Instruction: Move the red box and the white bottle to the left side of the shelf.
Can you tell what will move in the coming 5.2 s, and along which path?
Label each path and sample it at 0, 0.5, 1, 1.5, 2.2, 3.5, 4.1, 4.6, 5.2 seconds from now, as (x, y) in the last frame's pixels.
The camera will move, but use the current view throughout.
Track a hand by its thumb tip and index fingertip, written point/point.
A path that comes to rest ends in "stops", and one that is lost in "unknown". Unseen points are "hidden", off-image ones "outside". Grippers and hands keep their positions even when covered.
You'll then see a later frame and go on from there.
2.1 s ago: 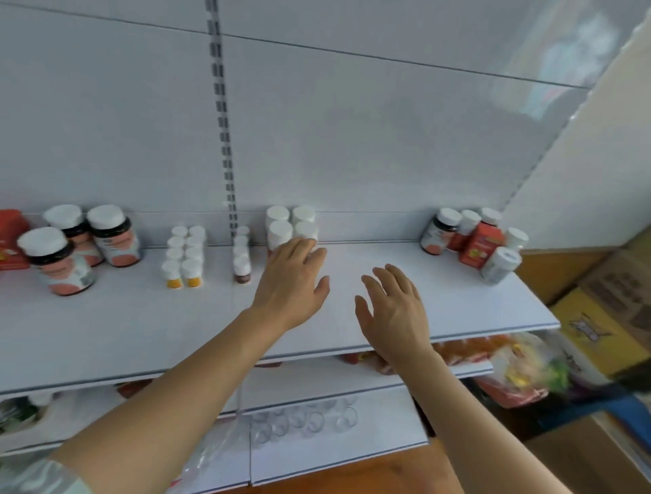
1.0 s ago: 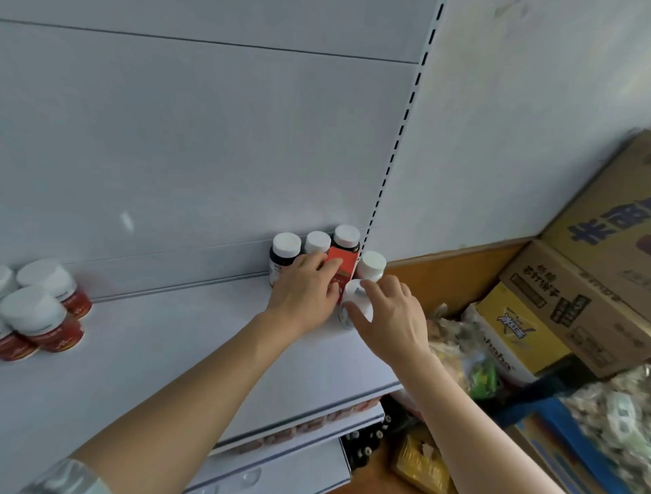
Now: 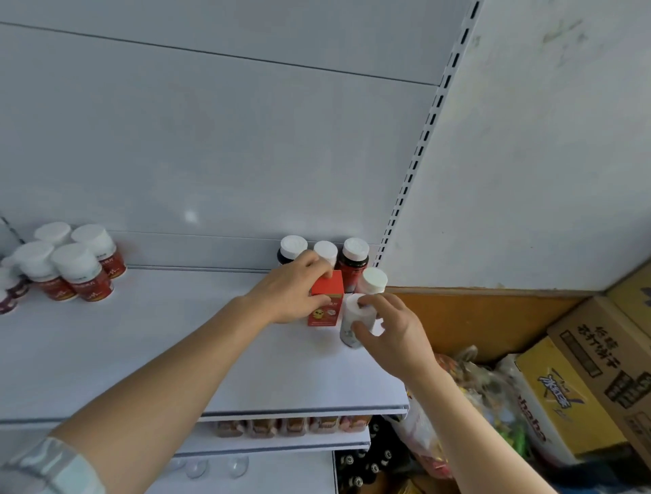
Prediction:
small red carton with yellow cartoon: (325, 300) (277, 311) (144, 344) outside outside outside outside outside outside
white bottle with grey print: (356, 321) (311, 307) (182, 339) outside outside outside outside outside outside
left hand: (330, 298)/(329, 277) (275, 288)/(270, 277) (108, 325)/(109, 307) outside outside outside outside outside outside
right hand: (356, 325)/(359, 302) (317, 301)/(311, 278) (158, 332)/(158, 307) outside outside outside outside outside outside

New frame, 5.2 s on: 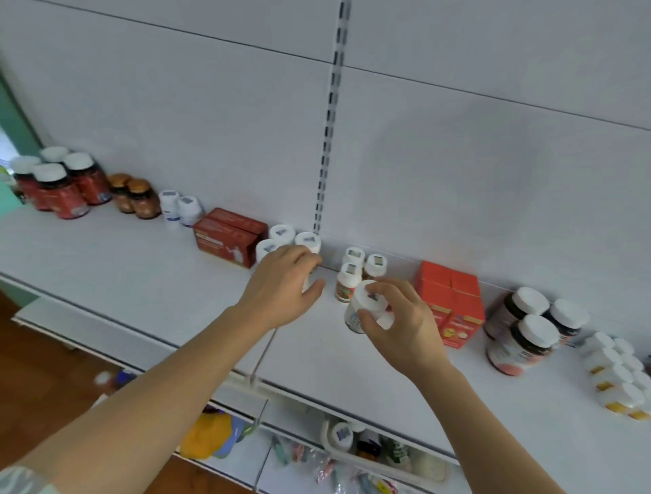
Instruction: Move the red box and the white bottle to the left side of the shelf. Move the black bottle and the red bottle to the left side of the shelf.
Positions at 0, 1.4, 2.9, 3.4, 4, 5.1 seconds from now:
white bottle with grey print: (364, 307) (247, 276) hidden hidden hidden hidden
left hand: (319, 282)/(314, 268) (224, 277)/(227, 260) outside outside outside outside
right hand: (365, 313)/(369, 290) (249, 284)/(255, 270) outside outside outside outside

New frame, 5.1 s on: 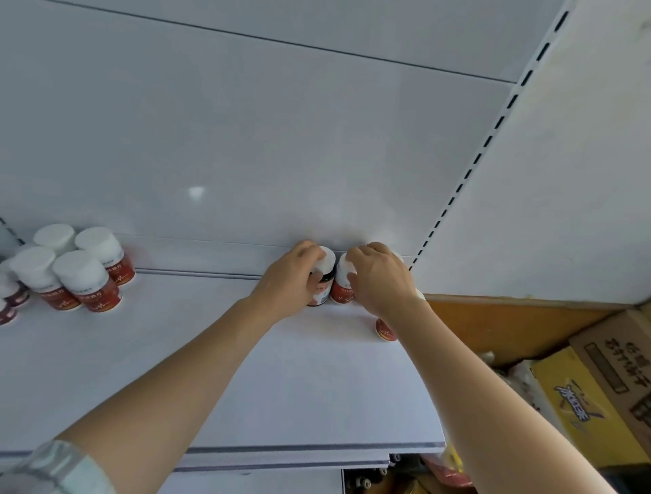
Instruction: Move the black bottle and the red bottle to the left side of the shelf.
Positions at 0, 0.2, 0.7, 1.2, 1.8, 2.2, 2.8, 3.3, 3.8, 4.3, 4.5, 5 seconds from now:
black bottle with white and orange label: (321, 277) (312, 286) (274, 308) (150, 340) outside outside outside outside outside outside outside outside
slim red and white bottle: (343, 280) (341, 282) (312, 300) (203, 321) (24, 339) (29, 319) (28, 314) (24, 313) stops
left hand: (315, 271)/(318, 256) (315, 275)/(315, 254) (283, 276)/(272, 256) (149, 308)/(142, 279) outside outside outside outside outside outside outside outside
right hand: (352, 272)/(353, 258) (347, 275)/(346, 260) (314, 275)/(312, 262) (186, 300)/(191, 284) outside/(2, 302) (3, 314)/(15, 294) (1, 311)/(15, 293) outside/(13, 292) outside outside outside outside

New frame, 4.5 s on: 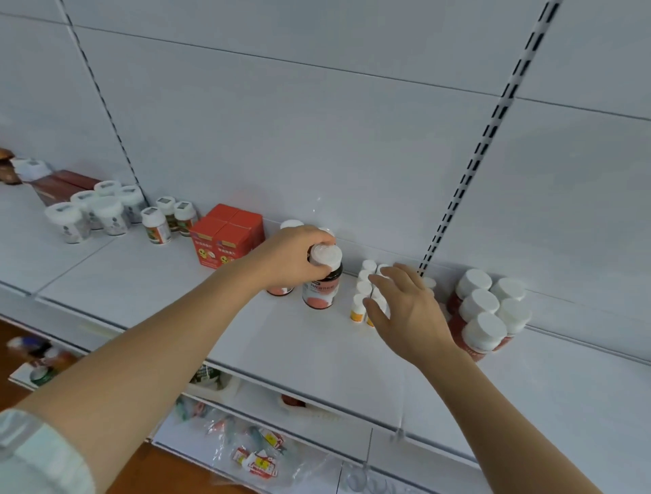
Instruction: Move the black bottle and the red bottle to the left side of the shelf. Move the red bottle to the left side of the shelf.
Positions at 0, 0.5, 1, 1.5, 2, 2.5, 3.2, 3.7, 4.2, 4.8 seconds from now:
black bottle with white and orange label: (322, 278) (310, 276) stops
dark red Fe bottle with white cap: outside outside outside outside outside outside outside outside outside (602, 413)
left hand: (326, 266)/(333, 247) (311, 267)/(319, 252) (303, 264)/(310, 250) (316, 267)/(320, 244) (469, 326)/(458, 297) outside outside outside outside outside
right hand: (372, 300)/(376, 282) (357, 299)/(363, 281) (359, 300)/(368, 280) (368, 303)/(382, 281) (514, 388)/(534, 360) outside outside outside outside outside

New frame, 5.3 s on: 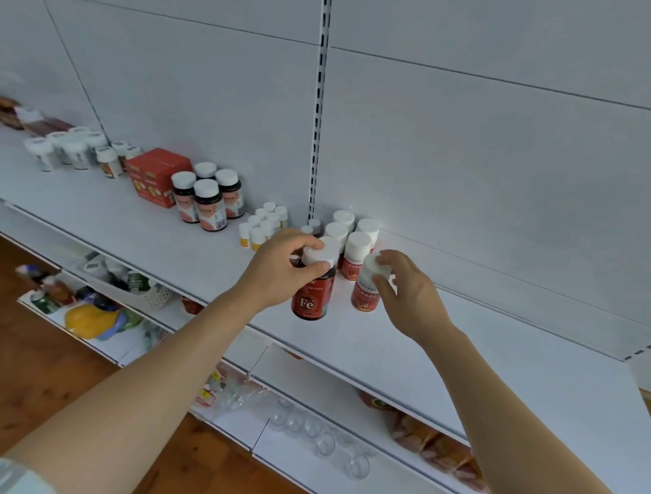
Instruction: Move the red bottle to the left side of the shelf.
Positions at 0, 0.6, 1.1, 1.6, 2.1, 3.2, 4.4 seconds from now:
slim red and white bottle: (370, 283) (320, 253) (282, 239) (246, 225) (246, 225) hidden hidden
dark red Fe bottle with white cap: (314, 282) (294, 273) (287, 273) (294, 264) (276, 261) (78, 190) outside
left hand: (326, 265)/(322, 248) (301, 253)/(302, 236) (291, 255)/(295, 239) (298, 242)/(300, 227) (286, 238)/(286, 220) (28, 175)/(37, 166) outside
right hand: (379, 278)/(380, 261) (354, 269)/(353, 255) (353, 269)/(352, 255) (353, 259)/(353, 239) (278, 249)/(282, 222) (58, 176)/(69, 161) outside

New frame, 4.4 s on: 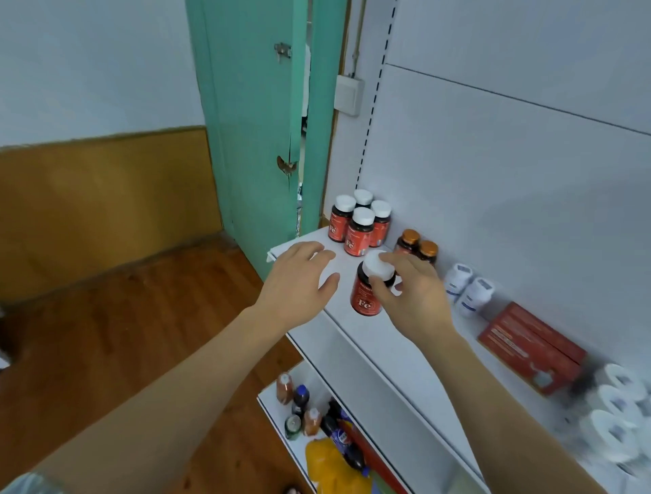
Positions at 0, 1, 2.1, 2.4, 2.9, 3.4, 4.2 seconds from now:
dark red Fe bottle with white cap: (372, 283) (318, 220) stops
left hand: (334, 272)/(330, 251) (313, 202)/(322, 194) (349, 192)/(361, 182) (350, 197)/(363, 191) (351, 198)/(365, 192) (319, 209)/(348, 191) (344, 201)/(365, 184)
right hand: (375, 278)/(381, 258) (323, 218)/(331, 207) (344, 220)/(378, 196) (348, 226)/(384, 200) (346, 225)/(384, 200) (354, 234)/(369, 216) (365, 225)/(381, 217)

